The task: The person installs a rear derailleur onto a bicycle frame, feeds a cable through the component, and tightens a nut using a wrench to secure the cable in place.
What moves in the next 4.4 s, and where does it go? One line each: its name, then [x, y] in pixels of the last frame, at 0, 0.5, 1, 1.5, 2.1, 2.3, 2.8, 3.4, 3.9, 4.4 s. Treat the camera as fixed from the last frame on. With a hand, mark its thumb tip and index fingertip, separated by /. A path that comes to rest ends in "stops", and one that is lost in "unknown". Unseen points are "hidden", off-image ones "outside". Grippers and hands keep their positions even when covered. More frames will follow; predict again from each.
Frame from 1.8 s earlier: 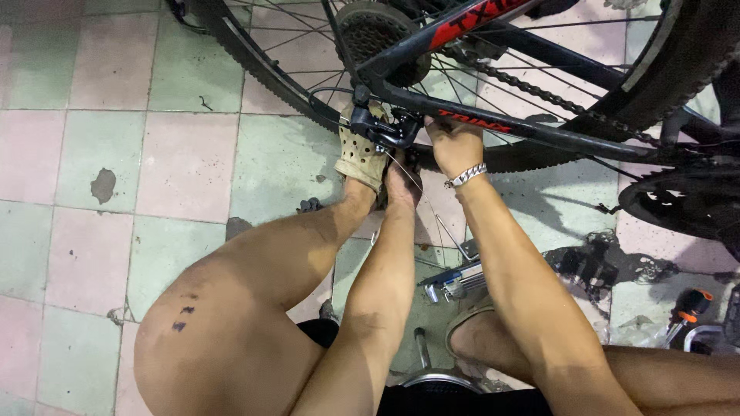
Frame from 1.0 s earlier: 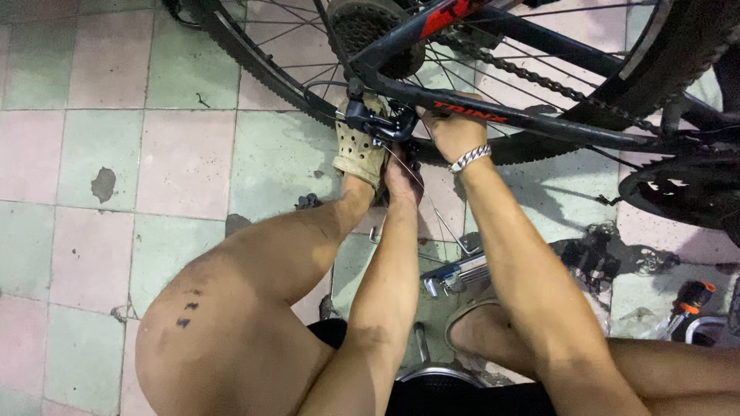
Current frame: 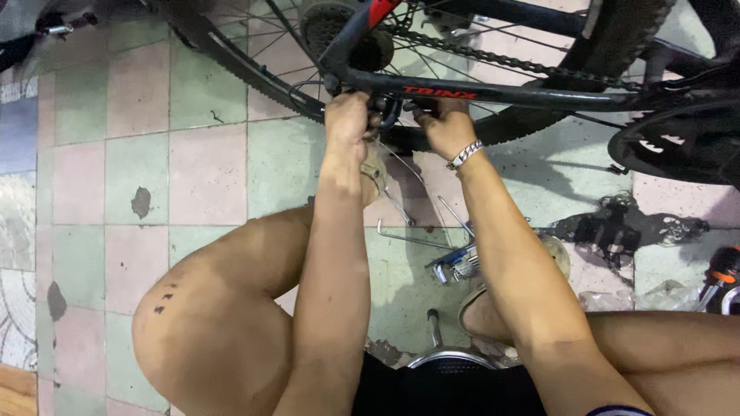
black rear derailleur: [383, 110] [384, 109] [380, 109] [374, 112] [370, 121] [371, 117] [375, 119] [384, 113] [457, 112] [467, 98]
left hand: [368, 91]/[371, 96] [370, 87]/[371, 92] [363, 99]/[358, 94] [354, 115]/[358, 113] [363, 155]/[364, 156] [371, 161]/[369, 161] [403, 194]/[406, 194] [366, 185]/[368, 181] [338, 179]/[339, 172] [367, 174]/[376, 155]
right hand: [418, 112]/[418, 95] [412, 101]/[416, 94] [406, 105]/[414, 100] [419, 107]/[420, 99] [399, 134]/[407, 114] [396, 150]/[400, 139] [425, 166]/[434, 156] [431, 168]/[433, 157] [458, 175]/[468, 163] [450, 166]/[466, 160]

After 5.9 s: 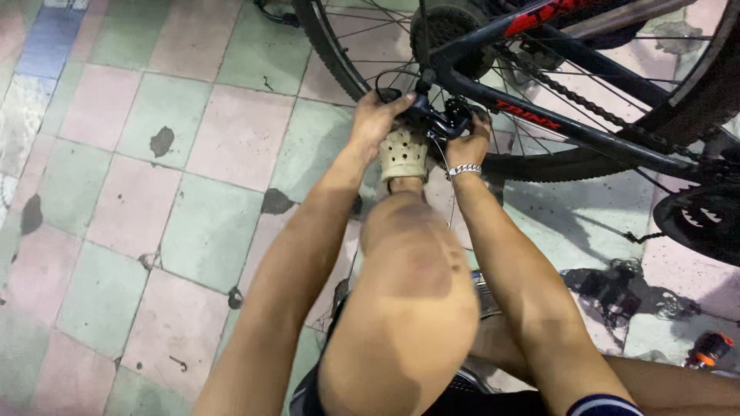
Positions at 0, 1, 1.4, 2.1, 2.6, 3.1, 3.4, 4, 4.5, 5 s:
black rear derailleur: [437, 117] [448, 131] [446, 135] [457, 135] [455, 139] [455, 136] [455, 138] [443, 123] [440, 117] [433, 123]
left hand: [414, 94]/[404, 93] [413, 151]/[417, 133] [406, 155]/[406, 145] [388, 182]/[388, 181] [404, 163]/[401, 145] [402, 162]/[404, 150] [382, 157]/[391, 151] [381, 104]/[410, 91] [367, 105]/[398, 90] [394, 135]/[418, 124]
right hand: [463, 129]/[472, 113] [447, 149]/[449, 142] [448, 155]/[450, 150] [456, 162]/[467, 173] [449, 160]/[454, 155] [448, 155]/[453, 151] [450, 157]/[455, 151] [443, 143]/[455, 139] [445, 140]/[459, 136] [432, 159]/[448, 136]

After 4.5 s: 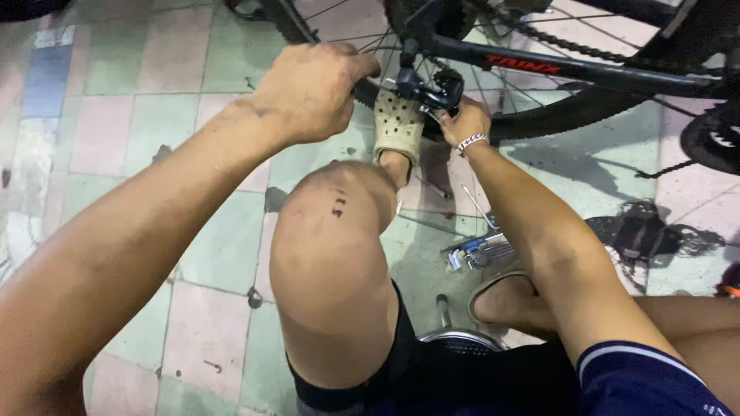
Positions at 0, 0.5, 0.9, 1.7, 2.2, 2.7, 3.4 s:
black rear derailleur: [428, 89] [422, 97] [415, 91] [409, 100] [410, 104] [393, 105] [399, 110]
left hand: [339, 95]/[369, 71] [376, 121]/[400, 103] [377, 124]/[406, 113] [389, 118]/[391, 126] [385, 121]/[391, 110] [434, 130]/[430, 141] [438, 127]/[432, 146]
right hand: [438, 112]/[452, 105] [428, 134]/[441, 107] [438, 126]/[444, 121] [434, 127]/[440, 122] [443, 130]/[452, 125] [435, 139]/[442, 130] [589, 201]/[580, 179]

